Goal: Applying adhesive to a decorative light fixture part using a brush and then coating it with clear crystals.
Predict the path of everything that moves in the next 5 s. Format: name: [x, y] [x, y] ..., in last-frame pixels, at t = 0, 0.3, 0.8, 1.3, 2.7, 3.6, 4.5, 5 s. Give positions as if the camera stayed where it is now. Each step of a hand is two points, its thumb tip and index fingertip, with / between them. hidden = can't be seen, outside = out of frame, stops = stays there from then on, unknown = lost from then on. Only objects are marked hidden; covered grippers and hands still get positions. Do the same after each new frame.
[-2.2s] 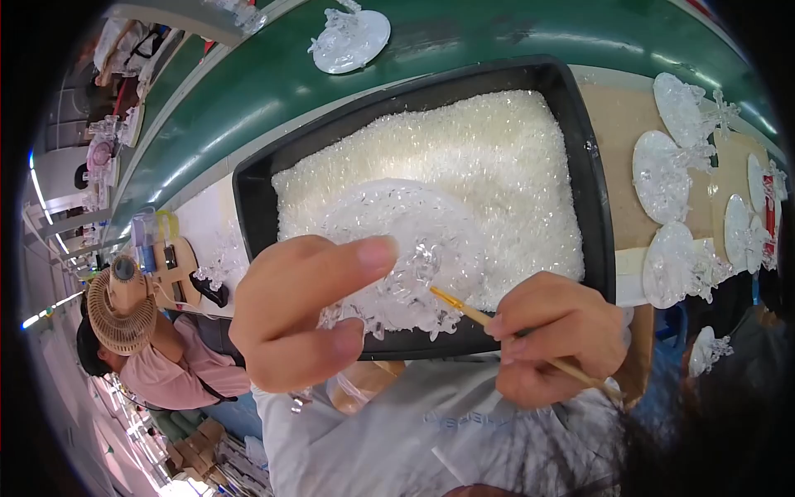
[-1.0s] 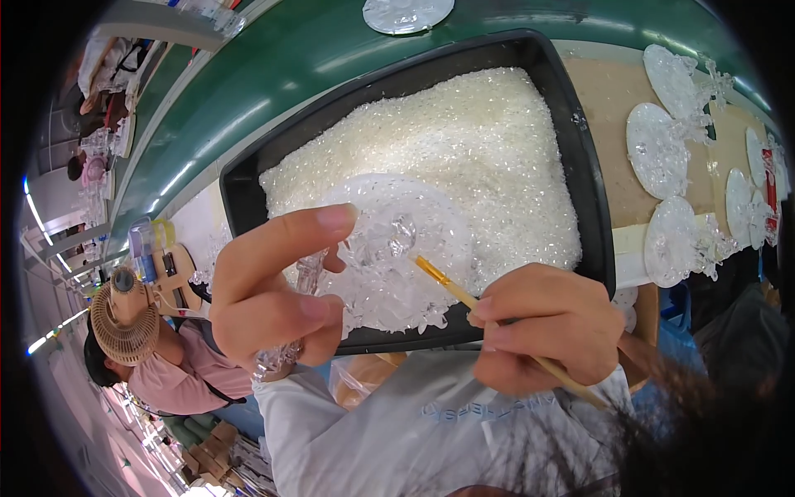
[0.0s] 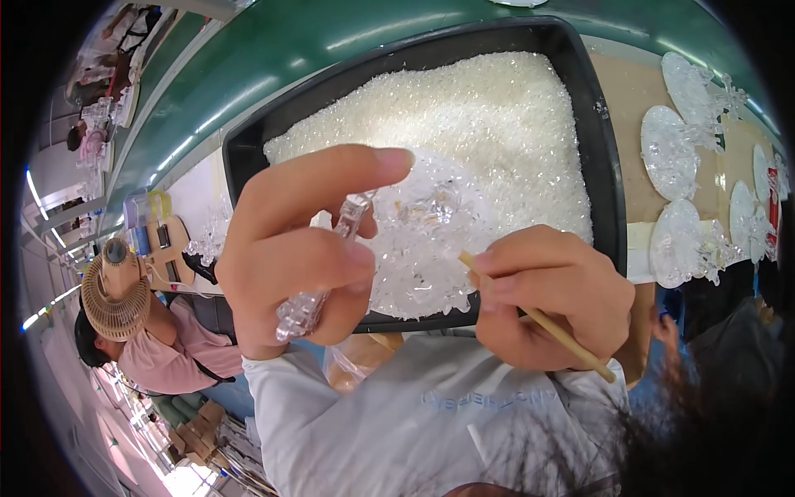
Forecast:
thin wooden brush with gold ferrule: [527, 309] [527, 305] [533, 309] [580, 303] [545, 309] [581, 314] [554, 320] [551, 323]
clear figurine ornament on round white base: [407, 239] [406, 245] [408, 251] [446, 238] [423, 270] [456, 227] [523, 213] [405, 223]
left hand: [382, 262]/[357, 239] [394, 269]/[375, 246] [381, 271]/[337, 253] [345, 267]/[322, 272] [359, 336]/[396, 384] [328, 315]/[328, 308] [320, 266]/[253, 246] [340, 242]/[294, 233]
right hand: [489, 289]/[502, 278] [487, 284]/[501, 281] [514, 300]/[533, 300] [545, 329]/[583, 323] [503, 333]/[531, 307] [563, 328]/[592, 321] [525, 329]/[552, 319] [539, 328]/[557, 331]

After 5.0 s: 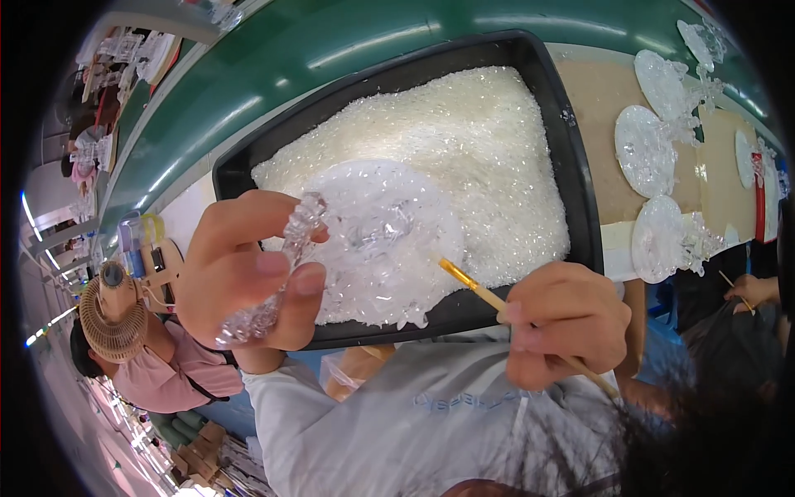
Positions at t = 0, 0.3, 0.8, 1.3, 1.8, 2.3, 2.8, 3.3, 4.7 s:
thin wooden brush with gold ferrule: [527, 326] [517, 323] [775, 187] [755, 157] [723, 120] [670, 78] [449, 247] [490, 171] [553, 210]
clear figurine ornament on round white base: [370, 246] [360, 242] [308, 175] [403, 9] outside stops
clear figurine ornament on round white base: [699, 43] [699, 43] [699, 43] [717, 56] hidden outside [359, 243] [371, 230] [392, 223]
left hand: [325, 262]/[283, 256] [346, 257]/[325, 252] [249, 135]/[222, 92] [368, 34]/outside [319, 165]/[274, 108] [277, 97]/outside [310, 229]/[290, 184] [313, 223]/[304, 190] [324, 277]/[321, 282]
right hand: [517, 331]/[531, 332] [505, 326]/[512, 325] unknown

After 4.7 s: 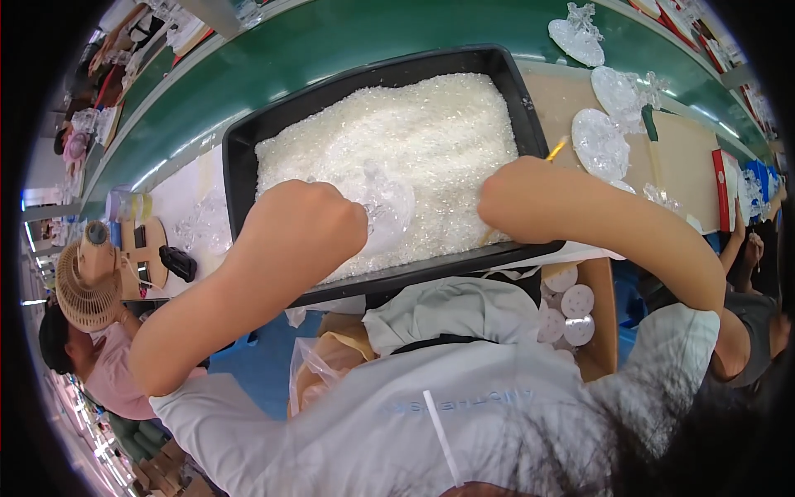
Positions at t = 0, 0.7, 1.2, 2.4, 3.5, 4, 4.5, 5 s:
thin wooden brush with gold ferrule: [522, 190] [503, 206] [466, 143] hidden [543, 172] [501, 256] [491, 263] [496, 257]
clear figurine ornament on round white base: [376, 209] [395, 212] [370, 181] [344, 170] [341, 167] [378, 185] stops
left hand: [316, 233]/[314, 235] [350, 205]/[343, 212] [326, 236]/[312, 240] [304, 186]/[310, 195] [312, 146]/[281, 171] [348, 178]/[300, 202] [334, 197]/[293, 215] [340, 204]/[297, 216]
right hand: [528, 221]/[528, 220] [509, 232]/[497, 233] [488, 159]/[446, 114] [409, 191]/[345, 98] [606, 119]/[550, 56] [476, 260]/[484, 250] [457, 271]/[471, 254] [465, 261]/[478, 249]

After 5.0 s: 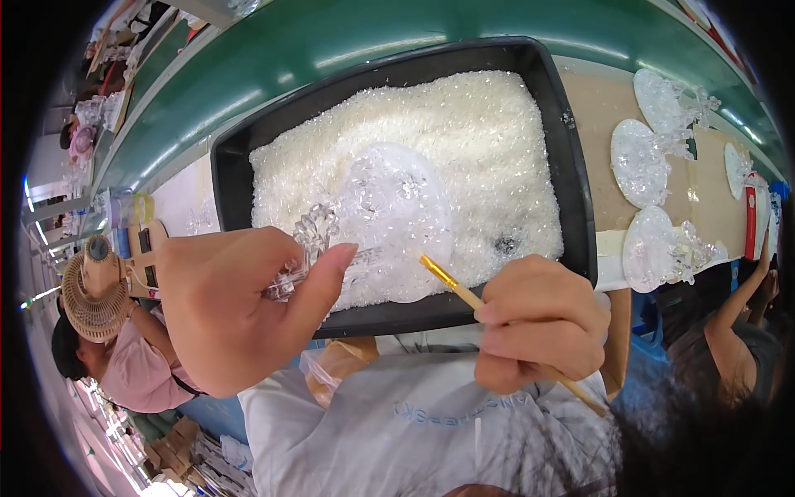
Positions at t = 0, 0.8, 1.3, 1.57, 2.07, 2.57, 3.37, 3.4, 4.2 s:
thin wooden brush with gold ferrule: [509, 333] [529, 318] [505, 318] [516, 316] [517, 319] [517, 313] [514, 305] [516, 306] [513, 319]
left hand: [332, 256]/[282, 277] [342, 288]/[308, 250] [336, 293]/[320, 255] [332, 295]/[310, 257] [331, 298]/[311, 257] [325, 308]/[318, 272] [316, 336]/[319, 285] [315, 336]/[320, 285] [327, 344]/[334, 310]
right hand: [474, 331]/[489, 326] [501, 334]/[517, 327] [482, 328]/[488, 319] [486, 320]/[497, 314] [492, 314]/[501, 317] [493, 308]/[498, 307] [489, 305]/[500, 302] [488, 302]/[498, 297] [478, 317]/[491, 315]

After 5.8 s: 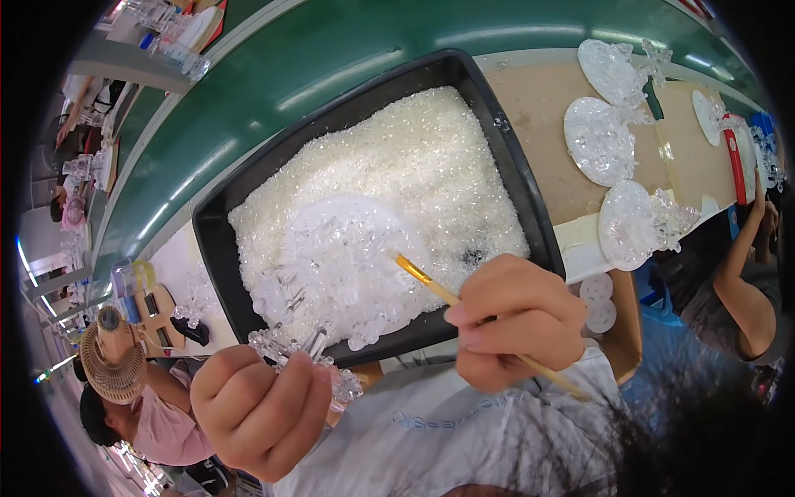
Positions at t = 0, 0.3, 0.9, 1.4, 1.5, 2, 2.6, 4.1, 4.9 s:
thin wooden brush with gold ferrule: [488, 324] [489, 318] [442, 268] [470, 259] [437, 275] [480, 329] [433, 344] [441, 330] [438, 343]
clear figurine ornament on round white base: [342, 276] [344, 283] [357, 294] [353, 217] [332, 235] [294, 234] [292, 238] [312, 250] [323, 263]
left hand: [298, 404]/[311, 378] [228, 435]/[281, 419] [316, 383]/[324, 380] [282, 294]/[200, 187] [276, 244]/[223, 177] [215, 241]/[180, 212] [206, 278]/[171, 261] [285, 277]/[254, 242] [289, 270]/[248, 241]
right hand: [466, 325]/[473, 329] [471, 312]/[477, 319] [434, 299]/[402, 274] [414, 259]/[408, 246] [394, 272]/[382, 260] [504, 383]/[492, 334] [417, 363]/[420, 343] [422, 362]/[425, 343] [407, 342]/[397, 329]

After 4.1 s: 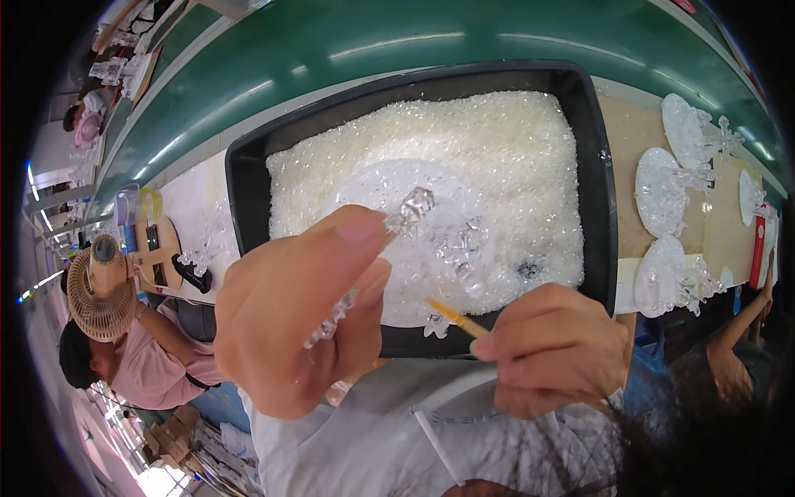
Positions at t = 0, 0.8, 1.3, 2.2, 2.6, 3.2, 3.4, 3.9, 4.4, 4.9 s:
thin wooden brush with gold ferrule: [515, 352] [510, 364] [530, 366] [472, 370] [480, 383] [475, 379] [474, 382] [503, 399] [534, 370] [535, 377]
clear figurine ornament on round white base: [414, 245] [430, 266] [433, 274] [420, 282] [430, 280] [445, 274] [445, 277] [427, 277] [420, 272] [417, 267]
left hand: [353, 261]/[359, 226] [373, 259]/[346, 220] [354, 248]/[310, 180] [352, 240]/[322, 170] [358, 254]/[333, 201] [361, 289]/[345, 262] [360, 293]/[339, 267] [339, 289]/[293, 252] [314, 281]/[248, 215] [298, 276]/[221, 212]
right hand: [484, 378]/[504, 365] [470, 354]/[481, 346] [486, 360]/[498, 348] [444, 370]/[453, 355] [448, 376]/[458, 374] [443, 375]/[460, 375] [423, 385]/[451, 378] [474, 401]/[490, 401] [497, 373]/[520, 367] [495, 381]/[518, 377]

